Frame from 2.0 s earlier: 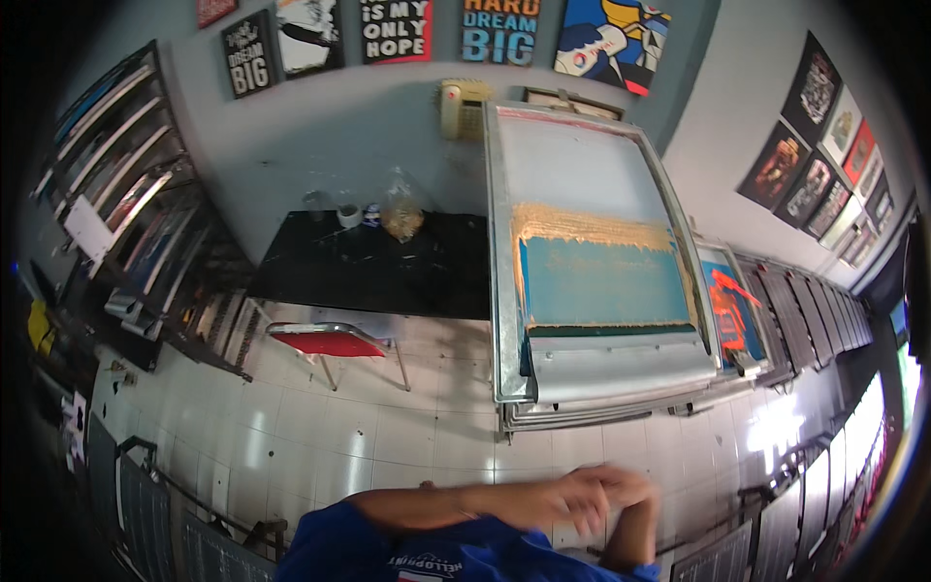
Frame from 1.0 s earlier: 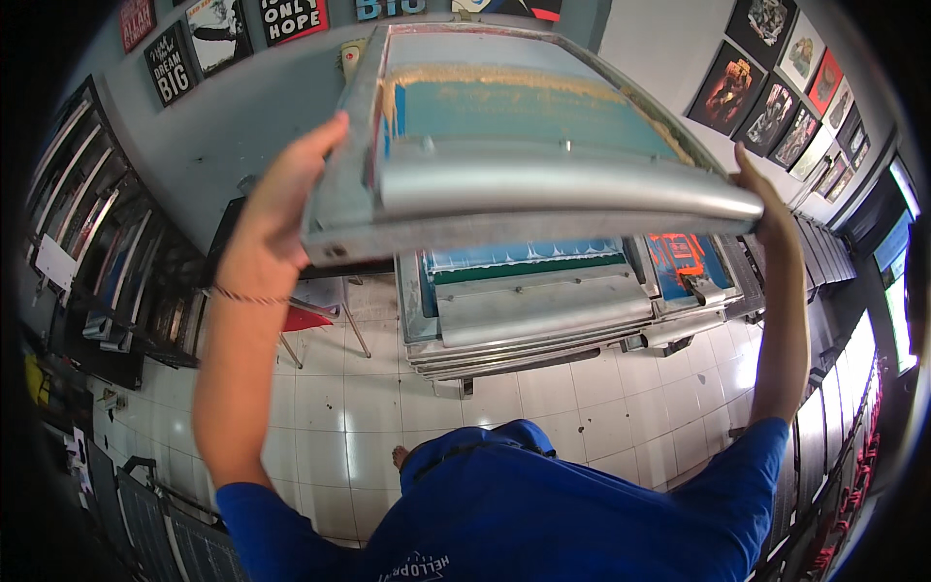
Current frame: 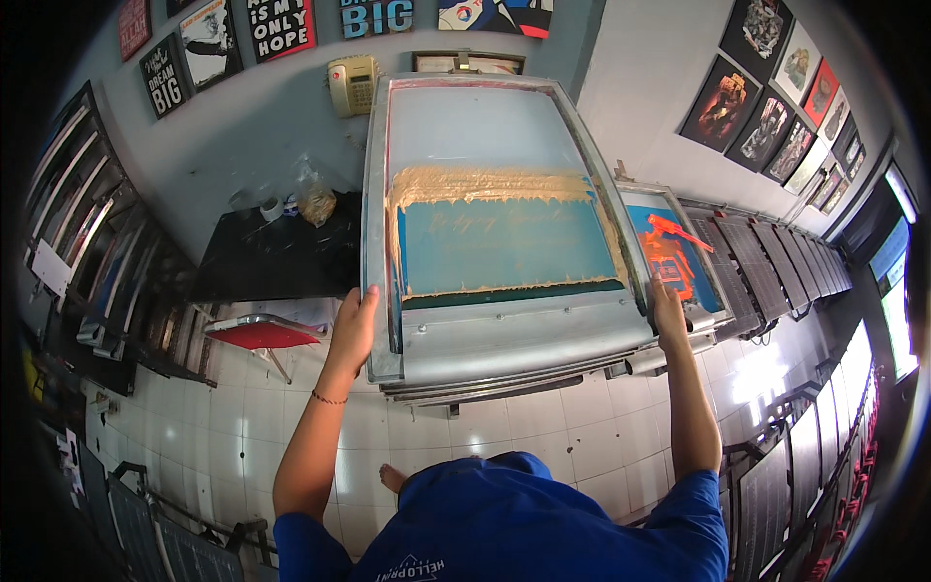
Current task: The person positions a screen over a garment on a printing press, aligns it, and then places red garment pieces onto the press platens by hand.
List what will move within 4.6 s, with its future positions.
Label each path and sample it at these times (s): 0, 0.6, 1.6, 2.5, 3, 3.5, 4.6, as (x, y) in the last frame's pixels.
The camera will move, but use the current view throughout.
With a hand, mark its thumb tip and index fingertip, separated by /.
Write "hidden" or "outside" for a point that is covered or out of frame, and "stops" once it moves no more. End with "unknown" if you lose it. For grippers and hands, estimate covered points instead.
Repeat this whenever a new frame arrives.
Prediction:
metal screen frame with gold ink and squeegee: (498, 215) (496, 224) (518, 198) (394, 240) outside outside outside
left hand: (372, 284)/(372, 309) (363, 307)/(381, 293) (359, 226)/(382, 237) (244, 406)/(276, 394) outside outside outside
right hand: (657, 273)/(647, 297) (656, 285)/(634, 285) (714, 227)/(683, 241) (659, 277)/(631, 273) (322, 427)/(321, 423) (326, 579)/(329, 580) (385, 510)/(370, 501)

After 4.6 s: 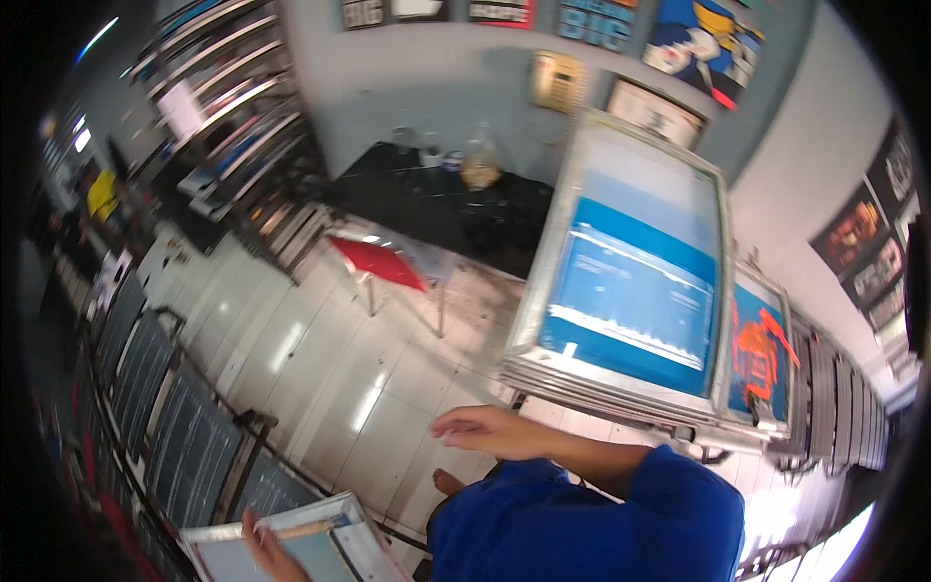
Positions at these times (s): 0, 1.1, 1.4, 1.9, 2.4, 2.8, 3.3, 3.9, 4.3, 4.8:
metal screen frame with gold ink and squeegee: (298, 553) outside outside outside outside outside outside outside (869, 251) (880, 228)
blue screen frame with Committee 2026 stencil: (637, 262) (633, 283) (675, 440) hidden hidden outside outside stops
left hand: (268, 550)/(262, 541) (515, 378)/(500, 379) outside outside outside outside outside outside unknown
right hand: (454, 440)/(440, 428) (728, 355)/(724, 348) (742, 351)/(726, 337) outside outside (744, 578)/outside (581, 429)/(568, 437) (635, 407)/(603, 411) (871, 267)/(837, 261) (899, 324)/(886, 327)

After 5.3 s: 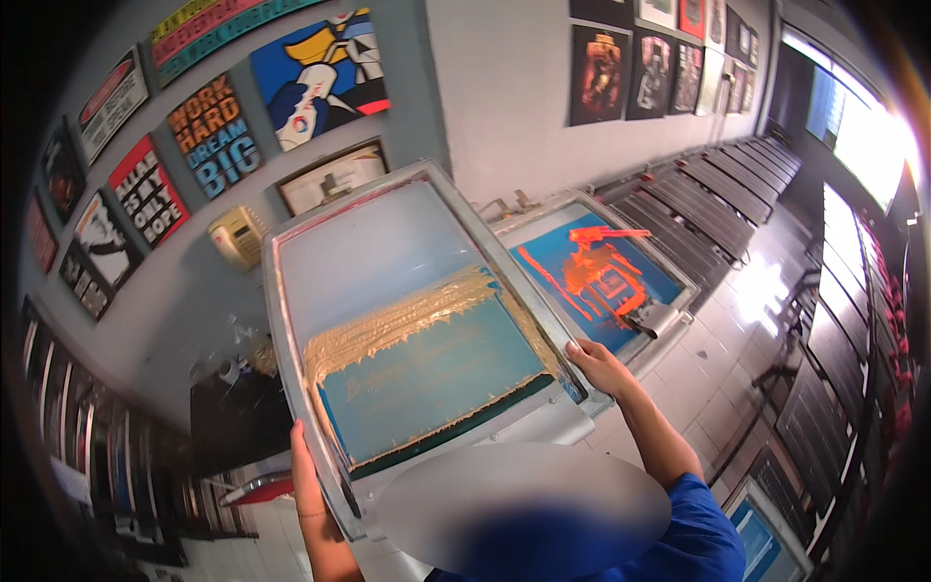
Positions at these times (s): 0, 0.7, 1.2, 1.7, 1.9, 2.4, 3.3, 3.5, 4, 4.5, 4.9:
metal screen frame with gold ink and squeegee: (415, 335) (417, 351) (475, 327) hidden hidden hidden hidden hidden hidden hidden hidden
blue screen frame with Committee 2026 stencil: (764, 541) (764, 541) (764, 541) outside outside outside (834, 278) (823, 237) (815, 186) (824, 169) (826, 155)
left hand: (296, 424)/(321, 426) (270, 400)/(285, 396) unknown
right hand: (567, 345)/(558, 355) (608, 328)/(599, 331) (713, 580)/(710, 578) outside outside outside (848, 364)/(835, 364) (845, 314)/(834, 315) (841, 244)/(835, 250) (846, 216)/(841, 220) (845, 196)/(840, 199)

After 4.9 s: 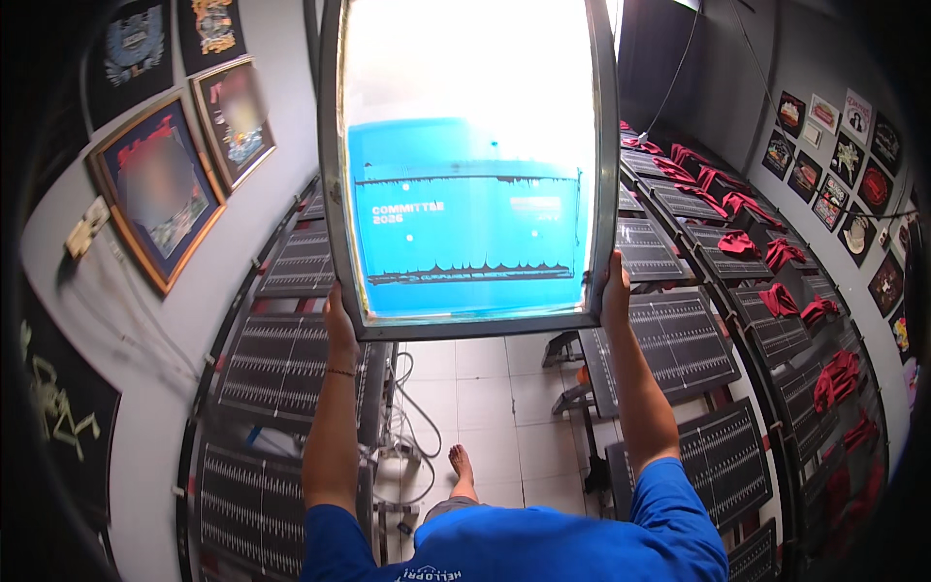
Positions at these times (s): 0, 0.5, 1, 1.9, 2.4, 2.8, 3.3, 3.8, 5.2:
blue screen frame with Committee 2026 stencil: (468, 145) (477, 188) (457, 151) (480, 83) (518, 90) (509, 80) (509, 86) (504, 84) (516, 87)
left hand: (329, 286)/(349, 283) (378, 264)/(387, 271) (397, 188)/(401, 196) (438, 90)/(437, 98) (443, 110)/(443, 113) (422, 182)/(420, 187) (426, 183)/(425, 187) (442, 175)/(441, 180) (471, 149)/(470, 153)
right hand: (619, 254)/(600, 276) (565, 254)/(548, 268) (519, 190)/(512, 203) (511, 118)/(506, 123) (517, 98)/(525, 108) (499, 102)/(513, 106) (493, 110)/(503, 114) stops

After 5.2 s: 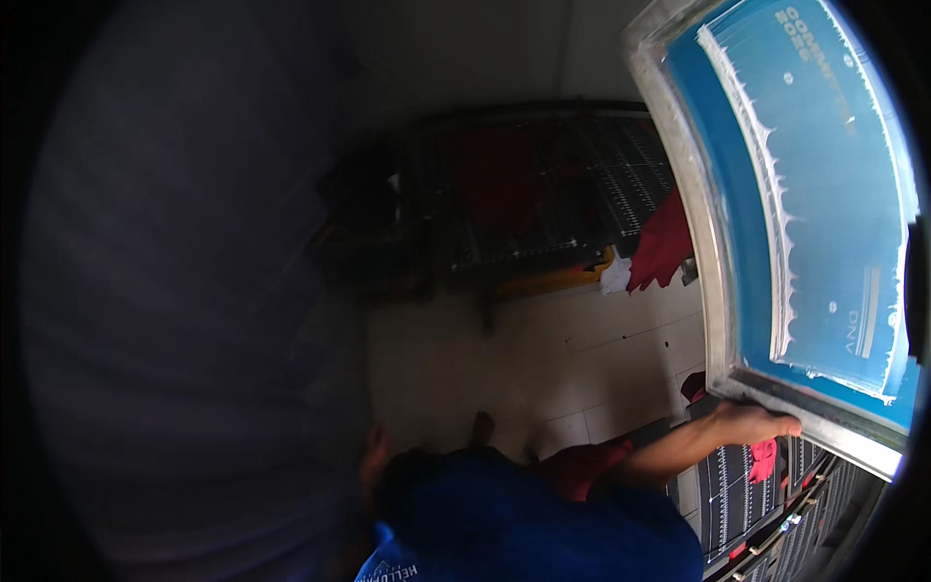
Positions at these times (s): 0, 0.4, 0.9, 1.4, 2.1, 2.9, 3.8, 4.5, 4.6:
blue screen frame with Committee 2026 stencil: (829, 204) (832, 271) (855, 297) (872, 320) (778, 176) (617, 198) (613, 214) stops
red garment piece: (662, 242) (662, 242) (682, 227) (723, 198) (746, 239) (767, 287) stops
left hand: (383, 426)/(386, 429) (493, 263)/(495, 270) (658, 255)/(647, 252) (764, 138)/(766, 141) (568, 130)/(601, 165) (494, 230)/(482, 249) (501, 242)/(493, 258) (488, 244)/(481, 271) (491, 241)/(481, 270)
right hand: (803, 433)/(808, 404) (794, 467)/(795, 463) unknown

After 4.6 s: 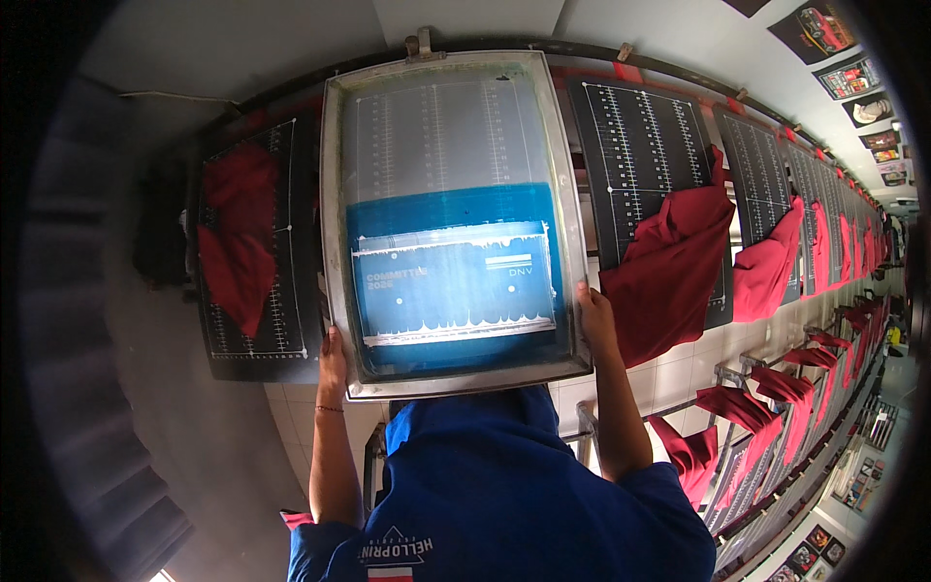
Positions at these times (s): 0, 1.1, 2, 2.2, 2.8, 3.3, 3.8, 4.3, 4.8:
left hand: (331, 327)/(341, 333) (322, 334)/(337, 337) (338, 332)/(353, 351) (339, 331)/(351, 351) (336, 331)/(356, 339) (336, 330)/(354, 337) (337, 331)/(356, 339) (333, 333)/(347, 346) (320, 332)/(331, 335)

